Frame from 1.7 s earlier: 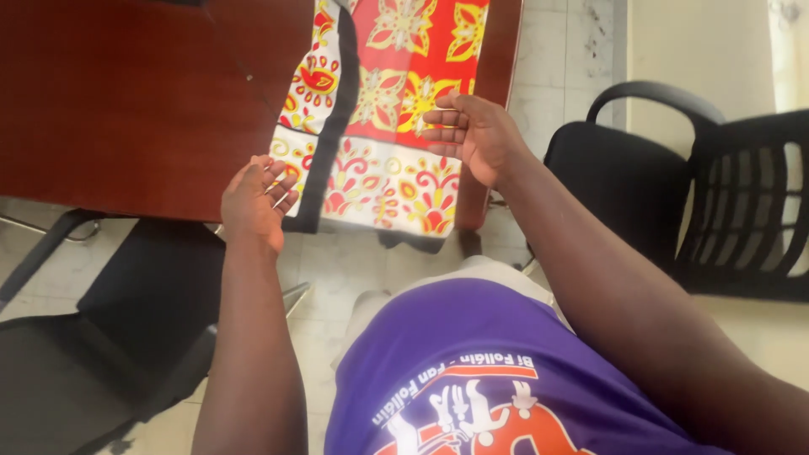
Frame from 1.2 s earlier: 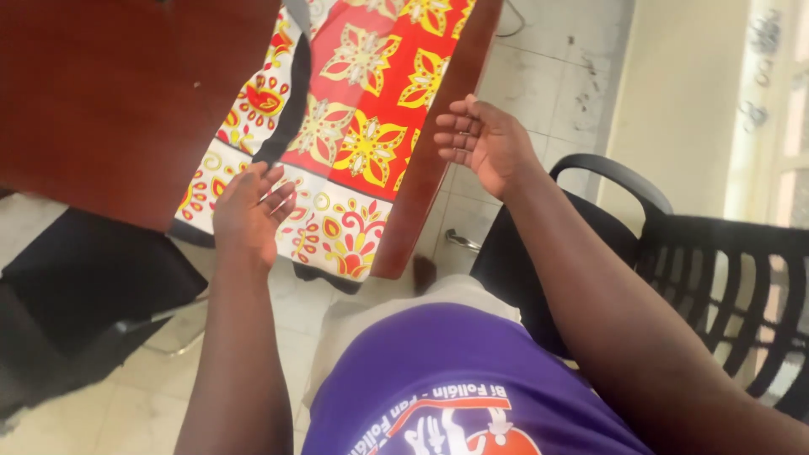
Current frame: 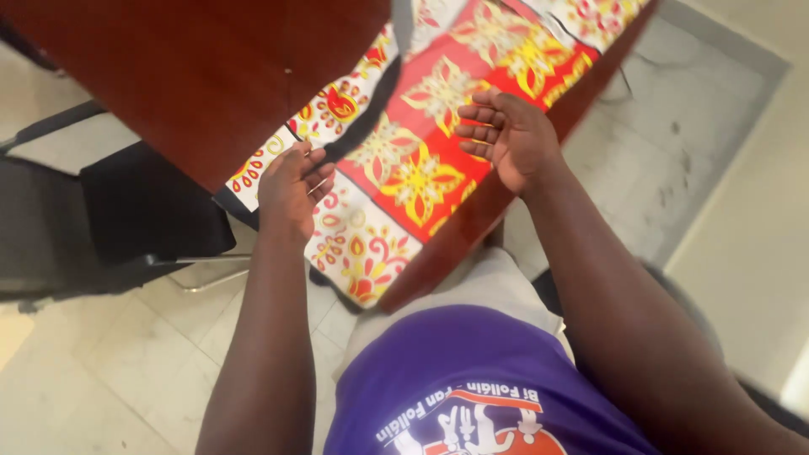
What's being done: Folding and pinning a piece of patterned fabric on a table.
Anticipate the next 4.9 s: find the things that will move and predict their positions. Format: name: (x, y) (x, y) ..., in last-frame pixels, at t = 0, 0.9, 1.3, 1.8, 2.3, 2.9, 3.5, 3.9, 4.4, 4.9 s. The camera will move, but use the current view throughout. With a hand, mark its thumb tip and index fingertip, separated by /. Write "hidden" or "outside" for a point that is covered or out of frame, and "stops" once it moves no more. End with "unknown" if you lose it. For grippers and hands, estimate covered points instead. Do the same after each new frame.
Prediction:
red, yellow and white patterned fabric: (453, 83) (453, 83) (453, 83) (453, 83) (464, 84) (470, 88) (471, 94) (467, 91) (465, 88) (469, 83)
left hand: (297, 148)/(303, 145) (368, 128)/(362, 133) (379, 54)/(375, 70) (398, 12)/(398, 26) outside/(398, 15) outside outside outside outside outside
right hand: (498, 92)/(475, 98) outside/(444, 7) outside outside outside outside (490, 1)/outside outside outside outside

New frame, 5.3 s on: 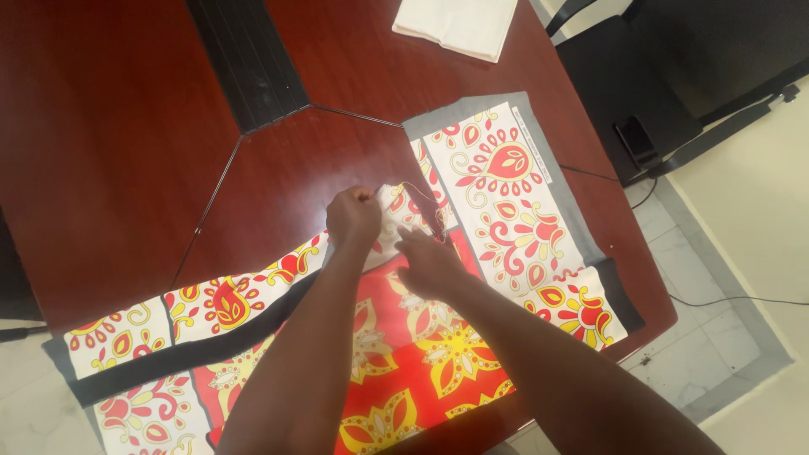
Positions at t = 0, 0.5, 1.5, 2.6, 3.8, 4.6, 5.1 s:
red, yellow and white patterned fabric: (372, 332) (353, 337) (359, 344) (356, 344) (357, 345) (366, 351) (368, 345)
left hand: (367, 202)/(372, 199) (407, 231)/(404, 230) (304, 257)/(303, 255) (224, 272)/(225, 266) (298, 258)/(247, 246) (358, 259)/(309, 239) (363, 264)/(316, 241)
right hand: (402, 268)/(399, 244) (408, 252)/(404, 242) (419, 248)/(419, 252) (423, 210)/(429, 214) (436, 243)/(434, 211) (427, 223)/(438, 208) (435, 200)/(433, 186)

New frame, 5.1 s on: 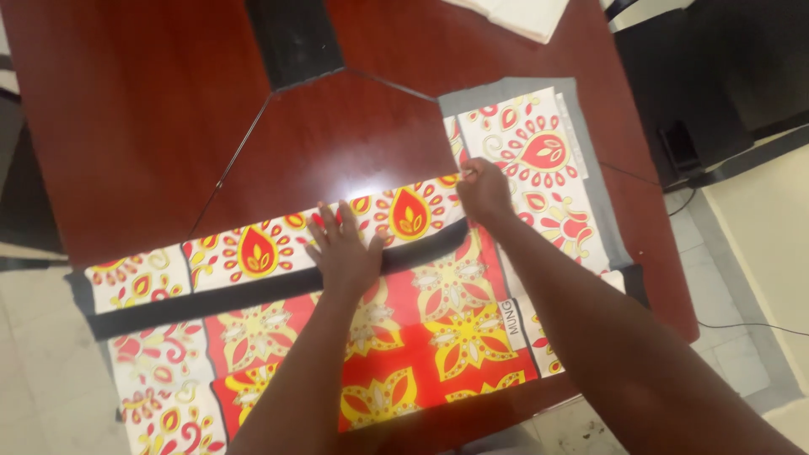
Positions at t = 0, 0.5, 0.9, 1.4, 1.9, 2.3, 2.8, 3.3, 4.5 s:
red, yellow and white patterned fabric: (379, 318) (370, 314) (386, 310) (386, 310) (386, 310) (388, 299) (396, 295) (391, 303) (391, 311)
left hand: (384, 237)/(340, 207) (385, 233)/(338, 205) (394, 231)/(345, 201) (469, 167)/(450, 161) (482, 133)/(468, 126) (486, 132)/(466, 88) (502, 103)/(493, 91) (496, 122)/(489, 121) (513, 210)/(516, 204)
right hand: (466, 181)/(466, 166) (463, 175)/(466, 166) (499, 175)/(503, 167) (562, 147)/(571, 131) (575, 119)/(583, 94) (562, 115)/(566, 68) (568, 94)/(567, 71) (589, 99)/(596, 97) (603, 192)/(605, 179)

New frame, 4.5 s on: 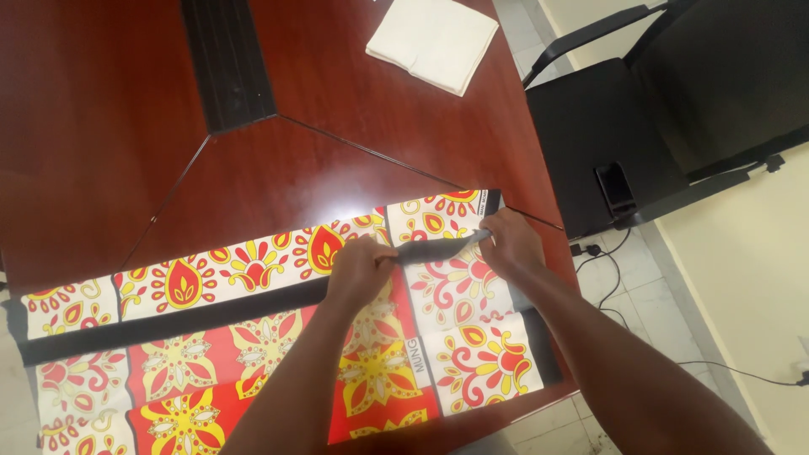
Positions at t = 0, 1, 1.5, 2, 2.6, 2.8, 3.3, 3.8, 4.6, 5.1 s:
left hand: (389, 258)/(395, 252) (377, 280)/(367, 278) (374, 283)/(371, 287) (363, 269)/(361, 250) (380, 273)/(367, 226) (387, 280)/(367, 225) (390, 271)/(366, 219) (413, 255)/(393, 212) (421, 251)/(396, 209) (424, 256)/(404, 205)
right hand: (483, 240)/(486, 228) (445, 249)/(446, 249) (390, 278)/(390, 267) (388, 284)/(380, 253) (384, 297)/(373, 260) (388, 289)/(385, 254) (391, 288)/(387, 254) (429, 260)/(433, 229) (501, 228)/(516, 211) (401, 239)/(408, 206)

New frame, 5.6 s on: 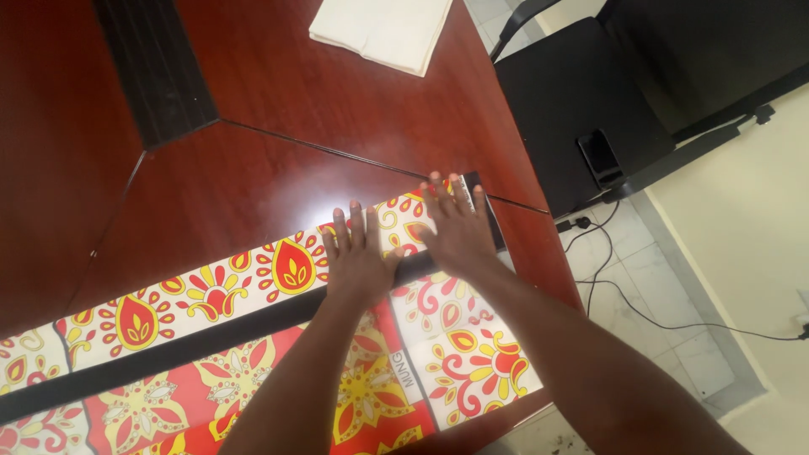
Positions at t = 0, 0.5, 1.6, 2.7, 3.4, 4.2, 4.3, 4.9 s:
left hand: (402, 251)/(369, 209) (403, 251)/(368, 209) (402, 253)/(366, 212) (399, 255)/(363, 214) (319, 254)/(296, 223) (319, 264)/(294, 224) (318, 257)/(292, 222) (313, 258)/(290, 224)
right hand: (416, 226)/(427, 183) (404, 229)/(419, 181) (415, 225)/(452, 179) (415, 226)/(451, 178) (412, 224)/(446, 179) (290, 280)/(303, 237) (296, 274)/(308, 232) (290, 281)/(298, 237)

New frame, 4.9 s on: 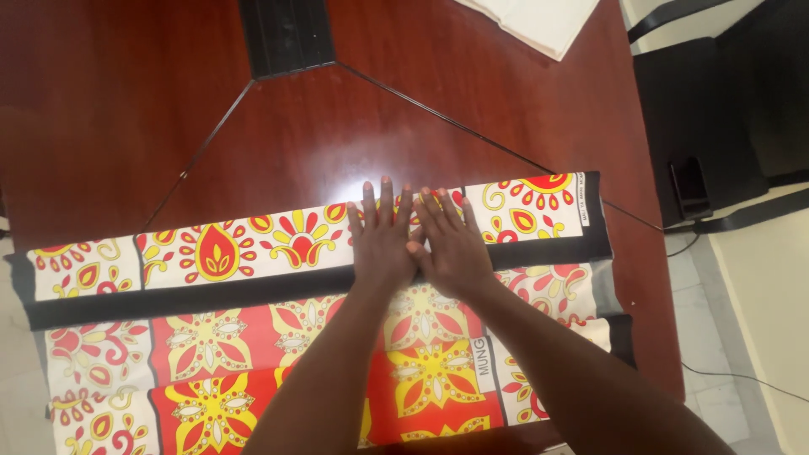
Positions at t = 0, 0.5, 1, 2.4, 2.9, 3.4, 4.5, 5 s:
left hand: (422, 225)/(405, 185) (368, 237)/(343, 192) (291, 238)/(262, 198) (288, 252)/(256, 214) (277, 254)/(250, 214) (225, 266)/(202, 227) (145, 269)/(114, 237) (139, 268)/(103, 237)
right hand: (408, 244)/(419, 200) (404, 246)/(414, 203) (401, 246)/(412, 203) (276, 264)/(292, 212) (261, 264)/(275, 218) (250, 265)/(270, 218) (238, 270)/(255, 220) (128, 286)/(129, 243)

